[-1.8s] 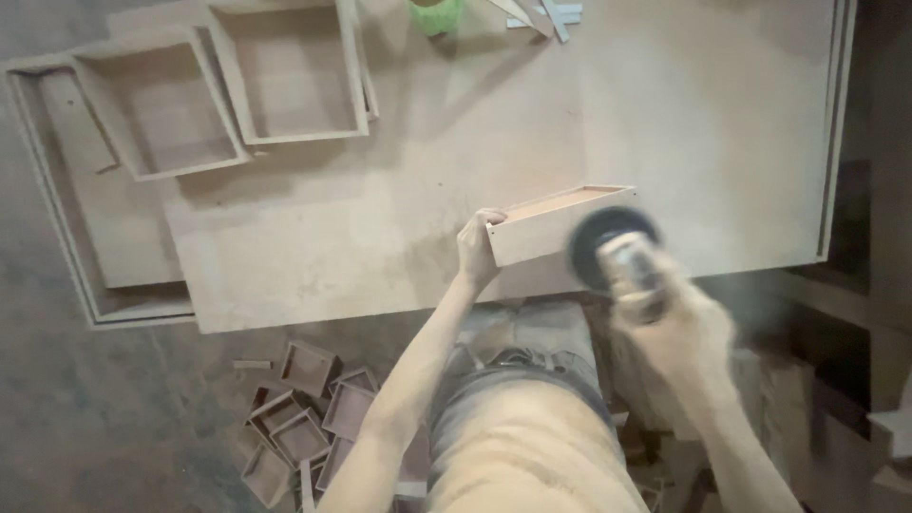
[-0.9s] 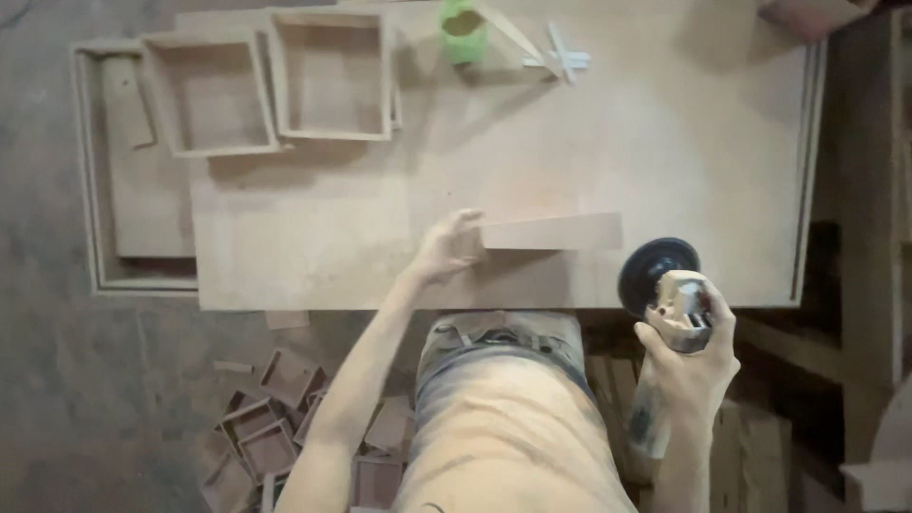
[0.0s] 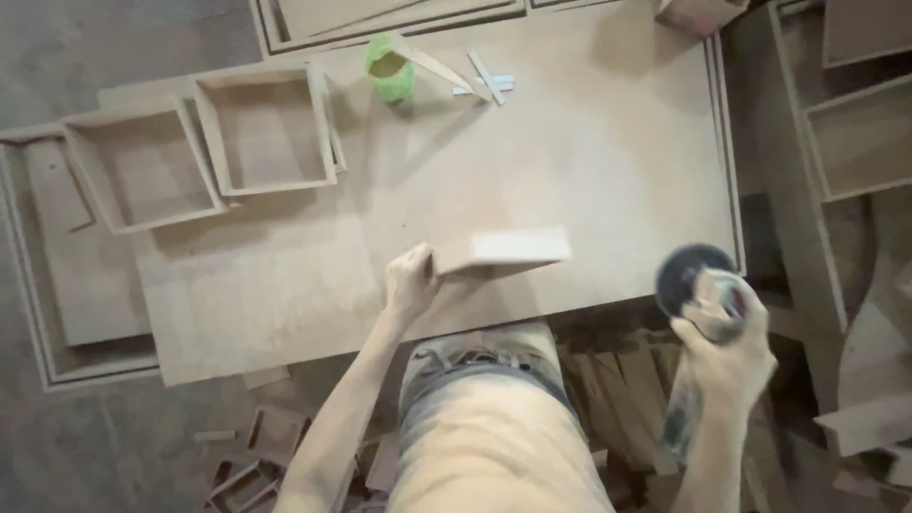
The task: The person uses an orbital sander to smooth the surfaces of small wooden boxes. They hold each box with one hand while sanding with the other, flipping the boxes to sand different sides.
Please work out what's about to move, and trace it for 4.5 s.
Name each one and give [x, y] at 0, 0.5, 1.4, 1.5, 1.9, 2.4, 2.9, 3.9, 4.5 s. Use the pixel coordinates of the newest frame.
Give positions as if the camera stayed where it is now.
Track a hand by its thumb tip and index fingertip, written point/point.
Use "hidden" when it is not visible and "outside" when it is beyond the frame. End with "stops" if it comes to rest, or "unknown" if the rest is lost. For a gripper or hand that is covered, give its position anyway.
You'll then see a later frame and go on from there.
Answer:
handheld sander with black disc: [708, 316] [666, 339] [573, 268] [546, 252] [425, 213] [488, 174] [548, 236] [472, 244] [566, 269]
shallow square wooden box: [506, 256] [510, 246] [476, 225] [477, 225] [481, 217] [467, 243] [462, 233] [503, 206] [500, 211]
left hand: [445, 264]/[437, 253] [494, 265]/[485, 242] [457, 274]/[438, 285] [461, 270]/[449, 280] [449, 276]/[443, 283] [445, 283]/[439, 295] [441, 279]/[436, 294] [460, 181]/[462, 178] [453, 187]/[452, 189]
right hand: [673, 323]/[738, 283] [636, 343]/[686, 308] [556, 289]/[584, 241] [531, 273]/[554, 219] [426, 242]/[409, 197] [486, 199]/[483, 149] [539, 258]/[552, 212] [466, 262]/[466, 225] [560, 290]/[566, 252]

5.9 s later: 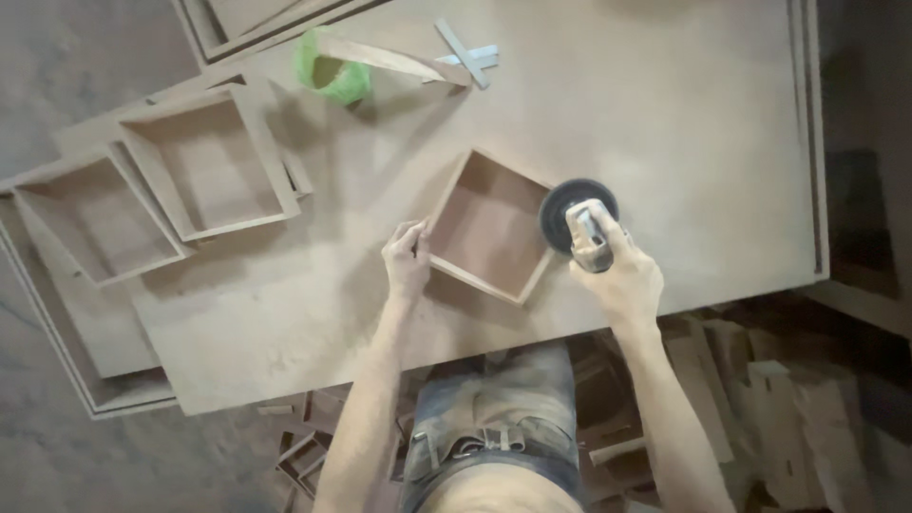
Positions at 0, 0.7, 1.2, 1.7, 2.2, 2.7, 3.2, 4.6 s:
handheld sander with black disc: [589, 237] [619, 249] [686, 346] [673, 366] [621, 366] [424, 224] [514, 183] [527, 207]
shallow square wooden box: [493, 227] [496, 223] [486, 221] [461, 218] [479, 231] [489, 214] [482, 225] [494, 250]
left hand: [422, 230]/[425, 219] [418, 226]/[422, 214] [548, 229]/[544, 224] [464, 279]/[474, 263] [429, 273]/[412, 278] [443, 269]/[436, 277] [440, 271]/[437, 285] [429, 235]/[434, 222]
right hand: [573, 259]/[595, 205] [610, 261]/[627, 225] [657, 343]/[733, 325] [644, 370]/[710, 351] [592, 368]/[659, 344] [422, 251]/[413, 201] [504, 209]/[515, 152] [508, 236]/[530, 186]

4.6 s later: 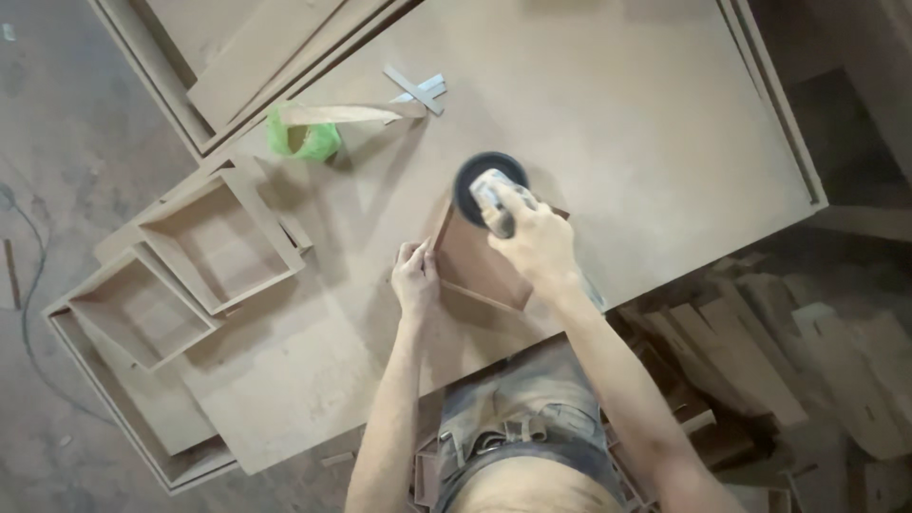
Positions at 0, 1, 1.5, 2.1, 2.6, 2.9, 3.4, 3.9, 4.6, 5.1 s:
handheld sander with black disc: [502, 205] [564, 313] [495, 317] [630, 277] [589, 255] [578, 192] [645, 207] [727, 253] [704, 205] [653, 260]
shallow square wooden box: [492, 254] [487, 220] [490, 212] [490, 218] [481, 214] [476, 217] [478, 255] outside outside outside
left hand: [427, 253]/[429, 240] [435, 213]/[424, 203] [439, 217]/[435, 227] [435, 219]/[431, 227] [424, 213]/[426, 222] [422, 218]/[422, 217] [439, 273]/[434, 263] outside [438, 254]/[437, 255] [360, 295]/[357, 297]
right hand: [491, 236]/[499, 184] [550, 340]/[568, 291] [490, 348]/[484, 303] [608, 298]/[638, 251] [587, 274]/[581, 237] [579, 213]/[567, 173] [626, 227]/[663, 172] [697, 263]/[757, 232] [679, 232]/[729, 182] [620, 270]/[636, 232]

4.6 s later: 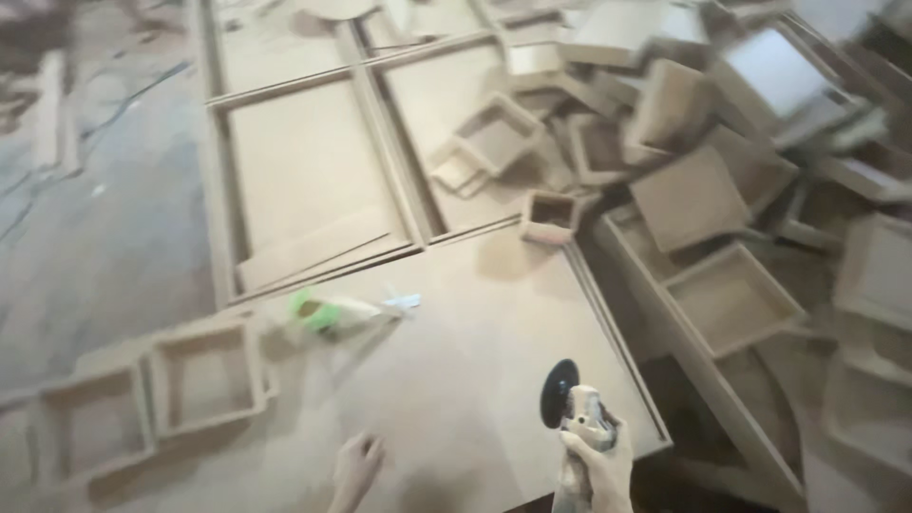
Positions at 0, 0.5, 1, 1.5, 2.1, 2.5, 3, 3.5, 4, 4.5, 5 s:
handheld sander with black disc: [581, 422] [550, 464] outside [541, 511] [534, 506] [428, 493] [437, 471] [420, 489] [394, 508] [442, 476] [430, 484]
shallow square wooden box: [208, 376] [208, 376] [222, 438] outside [424, 442] [401, 451] [384, 449] [396, 439] [410, 437] [414, 444] [416, 444]
left hand: [382, 436]/[380, 439] [286, 476]/[280, 481] [300, 412]/[293, 410] [425, 473]/[411, 474] [387, 475]/[387, 442] [391, 466]/[389, 462] [393, 480]/[385, 466] [394, 479]/[388, 470] [393, 478]/[390, 474] [394, 481]/[386, 474] [393, 485]/[384, 480]
right hand: [566, 436]/[597, 411] [526, 468]/[540, 441] outside/[584, 496] outside/[564, 493] outside/[564, 479] outside/[430, 460] [431, 505]/[439, 437] outside/[411, 464] outside/[384, 482] [442, 493]/[444, 436] outside/[430, 455]

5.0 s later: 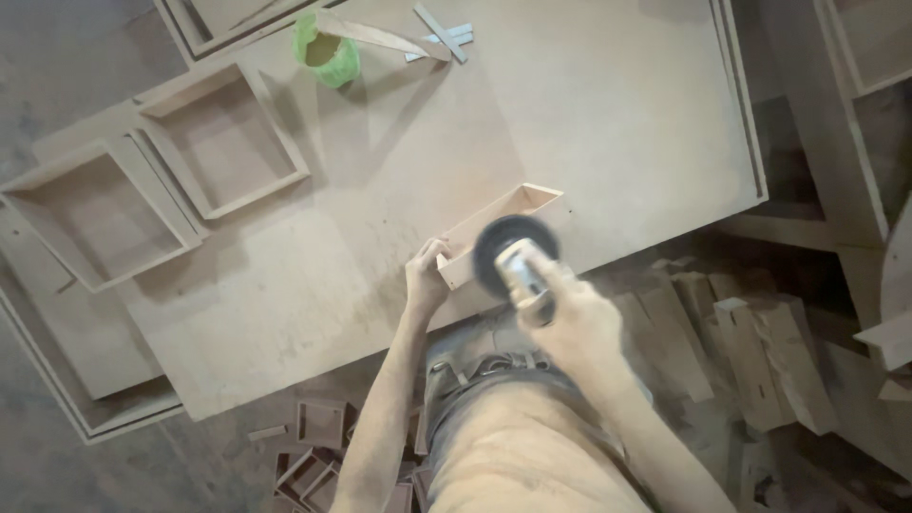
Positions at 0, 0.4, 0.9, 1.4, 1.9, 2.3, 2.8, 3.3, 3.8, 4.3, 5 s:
handheld sander with black disc: [529, 279] [566, 269] [716, 314] [708, 317] [599, 306] [630, 317] [691, 340] [508, 311] [498, 292] [466, 299] [486, 314]
shallow square wooden box: [499, 232] [496, 232] [496, 239] [508, 231] [501, 208] [509, 214] [501, 206] [502, 229] [507, 232] [517, 231] [515, 234]
left hand: [455, 262]/[446, 259] [452, 259]/[444, 257] [454, 271]/[432, 229] [487, 255]/[477, 238] [459, 249]/[451, 234] [475, 249]/[446, 188] [467, 249]/[444, 228] [449, 257]/[440, 243] [455, 268]/[442, 241] [454, 257]/[447, 230] [445, 257]/[447, 235]
right hand: [519, 311]/[528, 249] [559, 293]/[569, 233] [679, 316]/[751, 280] [673, 321]/[747, 283] [574, 327]/[616, 269] [600, 330]/[658, 278] [654, 344]/[730, 307] [501, 346]/[508, 277] [507, 323]/[486, 263] [479, 330]/[450, 271] [495, 342]/[472, 290]

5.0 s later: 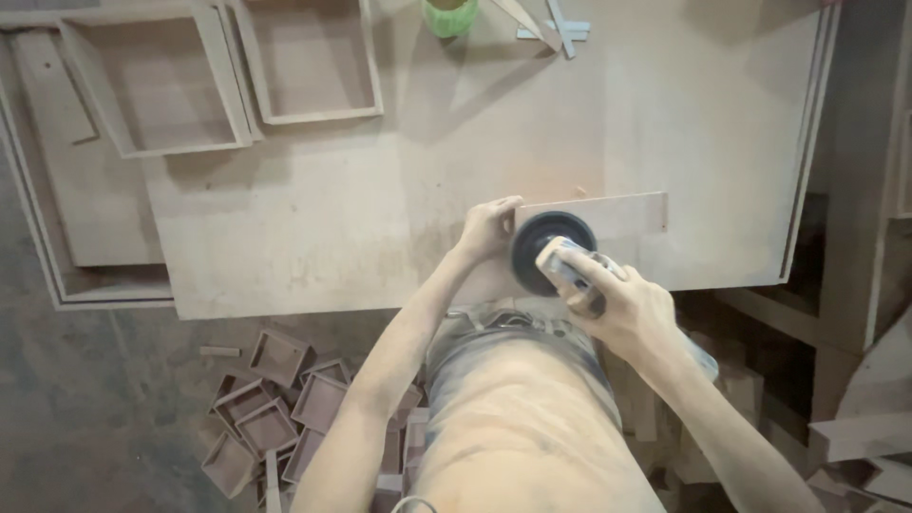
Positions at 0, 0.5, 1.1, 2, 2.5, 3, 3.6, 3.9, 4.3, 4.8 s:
handheld sander with black disc: [574, 276] [586, 263] [623, 261] [631, 257] [756, 351] [721, 336] [583, 259] [604, 252] [622, 251] [643, 235]
shallow square wooden box: [590, 219] [596, 220] [563, 217] [557, 215] [597, 217] [570, 200] [581, 207] [579, 206] [568, 211] [555, 217]
left hand: [513, 225]/[523, 204] [515, 230]/[522, 203] [518, 228]/[512, 220] [518, 228]/[512, 217] [577, 240]/[590, 168] [535, 232]/[531, 198] [516, 215]/[518, 196] [515, 218]/[512, 196] [527, 225]/[514, 206] [522, 225]/[511, 206]
right hand: [572, 306]/[569, 250] [585, 283]/[592, 233] [611, 279]/[642, 229] [616, 280]/[648, 231] [724, 344]/[798, 334] [692, 335]/[755, 315] [571, 282]/[593, 232] [596, 270]/[604, 220] [609, 272]/[642, 219] [625, 259]/[664, 203]

